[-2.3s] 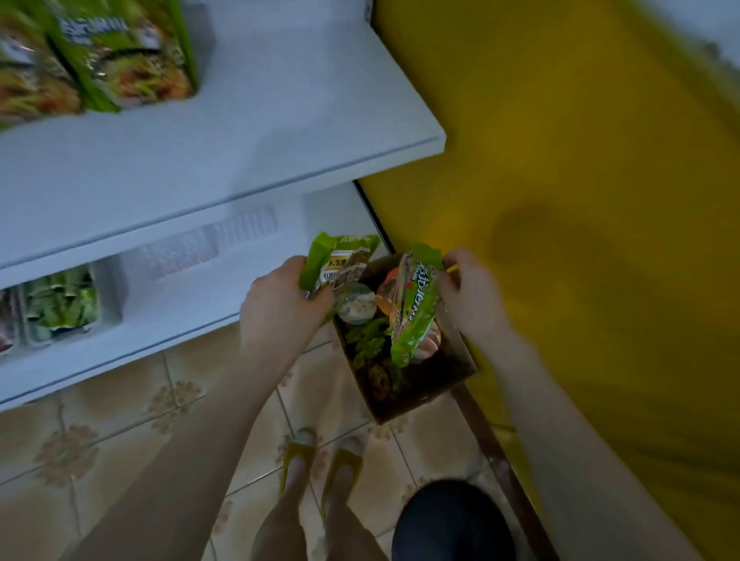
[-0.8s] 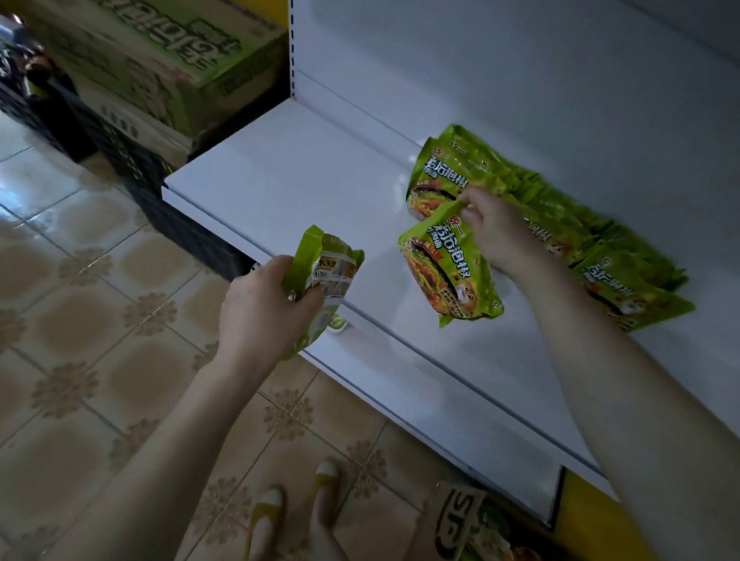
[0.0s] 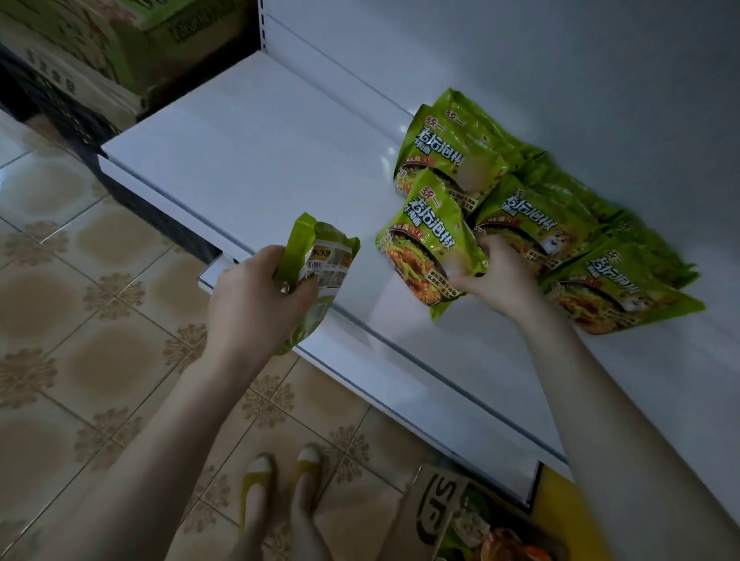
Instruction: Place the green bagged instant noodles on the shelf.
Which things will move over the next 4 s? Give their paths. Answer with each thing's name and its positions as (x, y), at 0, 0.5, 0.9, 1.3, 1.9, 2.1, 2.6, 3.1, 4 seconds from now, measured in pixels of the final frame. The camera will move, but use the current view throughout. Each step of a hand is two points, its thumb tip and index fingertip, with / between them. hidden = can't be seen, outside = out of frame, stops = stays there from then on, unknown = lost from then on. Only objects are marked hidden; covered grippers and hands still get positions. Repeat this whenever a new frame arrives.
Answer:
green instant noodle bag: (430, 245) (434, 187) (426, 181) (433, 181) stops
green instant noodle bag: (318, 275) (345, 241) (352, 225) (367, 239) (375, 240) (380, 241) (428, 264) (485, 333) (543, 327)
left hand: (311, 268)/(298, 263) (334, 237)/(314, 238) (339, 222)/(321, 221) (351, 231)/(334, 223) (359, 231)/(342, 224) (362, 230)/(357, 226) (421, 305)/(426, 285) (447, 293)/(418, 235) (475, 287)/(454, 263)
right hand: (447, 275)/(469, 242) (478, 201)/(483, 195) (468, 186)/(474, 177) (462, 192)/(481, 185) (468, 193)/(494, 188) (485, 193)/(506, 185) (428, 246)/(435, 245) (474, 310)/(471, 263) (521, 311)/(532, 292)

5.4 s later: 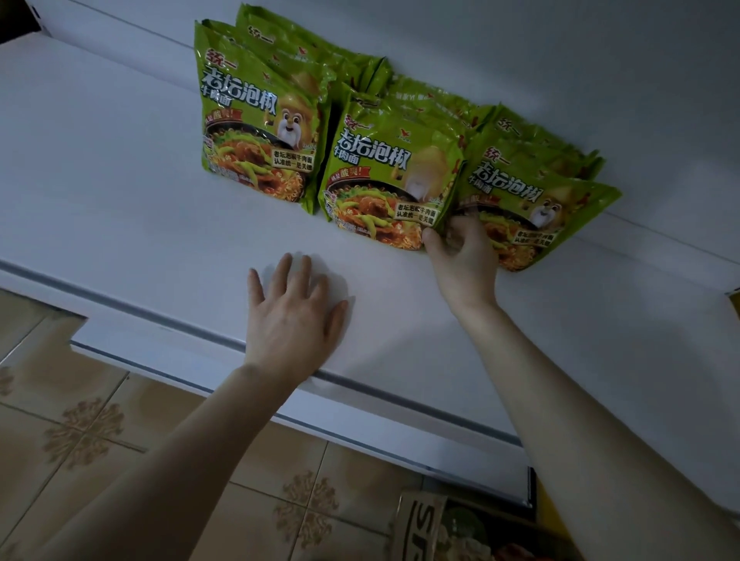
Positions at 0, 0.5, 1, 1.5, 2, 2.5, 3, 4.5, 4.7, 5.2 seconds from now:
green instant noodle bag: hidden outside outside outside outside outside outside outside outside (566, 483)
green instant noodle bag: hidden hidden outside outside outside outside outside outside outside (277, 558)
left hand: (344, 304)/(317, 296) (509, 510)/(484, 491) outside outside outside outside outside outside outside (291, 407)/(265, 422)
right hand: (429, 224)/(443, 217) (604, 395)/(593, 391) outside outside outside outside outside outside outside (579, 466)/(609, 428)

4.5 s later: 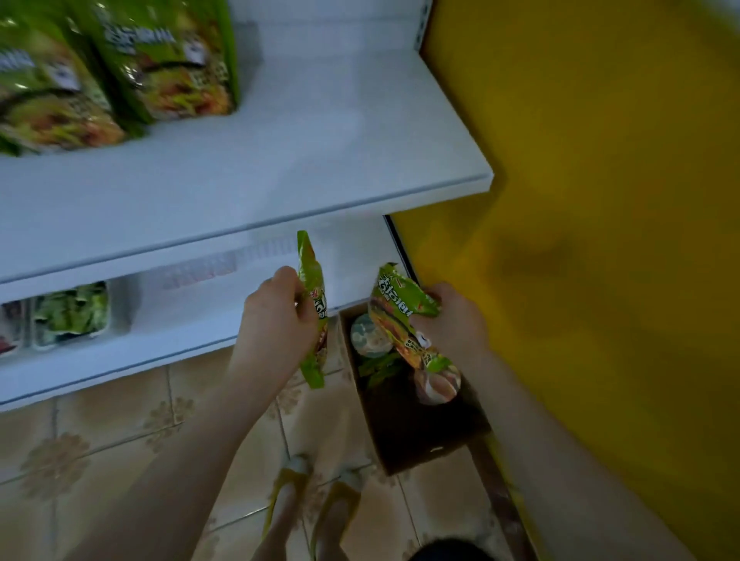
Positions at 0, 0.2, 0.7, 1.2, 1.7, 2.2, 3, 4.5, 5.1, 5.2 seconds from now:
green instant noodle bag: (407, 320) (367, 298) (165, 196) (92, 143) (117, 118) (121, 121) (172, 77) (181, 78) stops
green instant noodle bag: (312, 307) (237, 313) outside outside outside outside outside outside outside outside
left hand: (303, 293)/(300, 294) (224, 277)/(219, 279) outside outside outside outside outside outside outside outside
right hand: (411, 312)/(420, 295) (368, 282)/(380, 260) (158, 182)/(181, 157) (85, 132)/(97, 101) (111, 100)/(112, 68) (122, 109)/(129, 85) (201, 56)/(194, 56) (57, 117)/(64, 121) outside outside

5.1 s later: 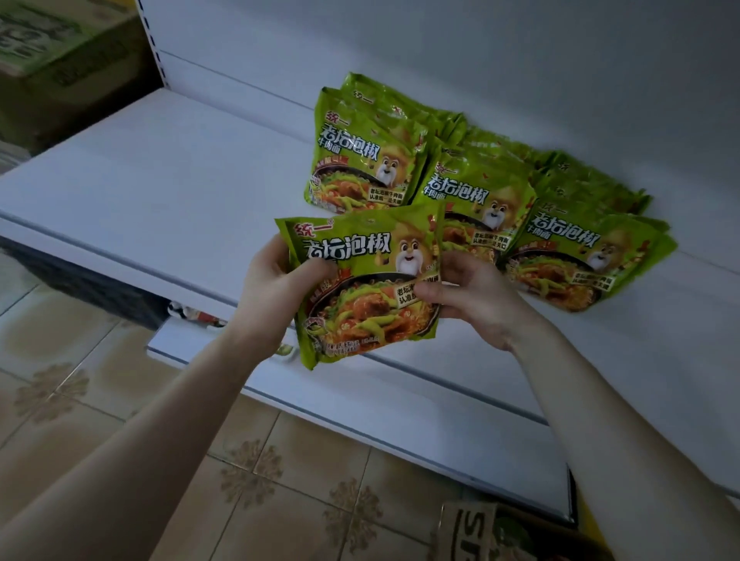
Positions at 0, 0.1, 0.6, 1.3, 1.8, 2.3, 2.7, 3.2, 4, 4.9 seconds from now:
green instant noodle bag: (364, 281) (361, 264) (368, 189) (368, 188) (367, 185) (356, 182) stops
left hand: (336, 262)/(335, 238) (310, 240)/(307, 228) (301, 265)/(288, 240) (299, 269)/(288, 249) (299, 271)/(286, 254) (349, 328)/(340, 325) (511, 507)/(477, 497) outside outside outside
right hand: (411, 287)/(414, 263) (399, 272)/(408, 247) (376, 204)/(396, 193) (383, 203)/(403, 201) (371, 233)/(410, 215) (421, 260)/(427, 253) (621, 446)/(618, 436) outside outside outside

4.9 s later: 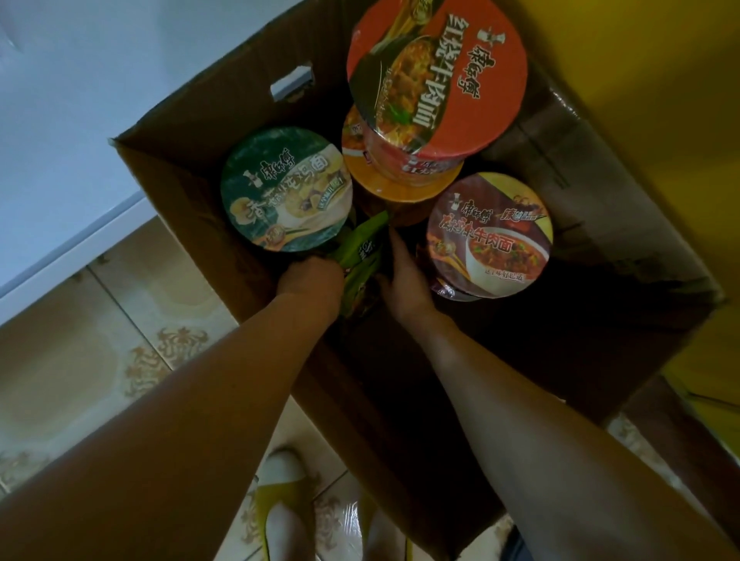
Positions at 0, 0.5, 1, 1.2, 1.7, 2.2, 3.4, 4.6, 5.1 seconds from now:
green instant noodle bag: (361, 283) (367, 304) (378, 347) (397, 358) hidden hidden hidden hidden hidden
green instant noodle bag: (358, 241) (369, 248) (386, 239) (386, 212) hidden hidden hidden hidden hidden
left hand: (316, 291)/(317, 288) (320, 288)/(323, 280) (334, 293)/(336, 274) (326, 276)/(331, 255) unknown
right hand: (378, 277)/(387, 224) (391, 287)/(381, 275) (405, 336)/(406, 324) (424, 352)/(432, 337) unknown

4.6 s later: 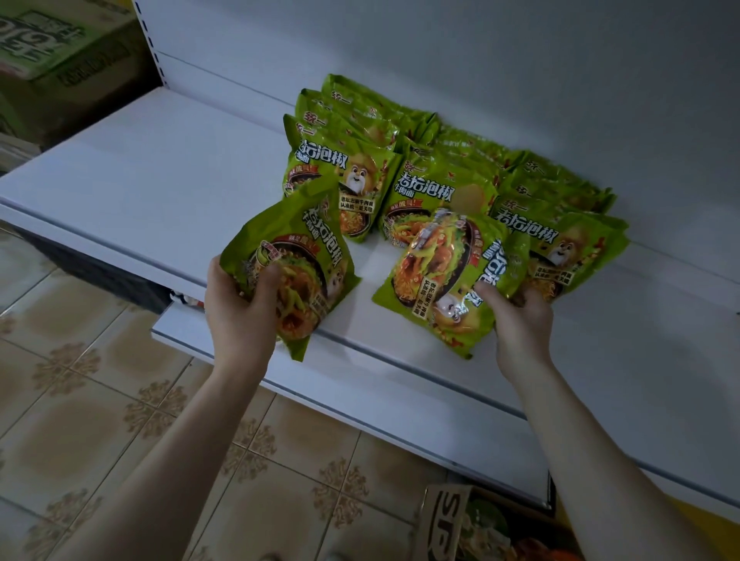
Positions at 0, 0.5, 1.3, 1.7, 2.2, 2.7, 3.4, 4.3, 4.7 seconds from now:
green instant noodle bag: (451, 278) (429, 223) (423, 224) (422, 226) (440, 230) stops
green instant noodle bag: (295, 264) (288, 275) (297, 269) (311, 271) (366, 269) (515, 297) (542, 270) stops
left hand: (274, 258)/(253, 248) (246, 256)/(237, 254) (256, 254)/(253, 251) (268, 253)/(264, 248) (326, 260)/(319, 247) (446, 316)/(440, 302) (468, 354)/(447, 338) (469, 353)/(448, 334) (515, 418)/(489, 407)
right hand: (476, 284)/(490, 271) (442, 205)/(450, 184) (432, 217)/(454, 181) (430, 218)/(455, 174) (438, 276)/(442, 278) (558, 316)/(585, 304) (563, 269)/(607, 253) (541, 312)/(568, 306) (605, 380)/(607, 367)

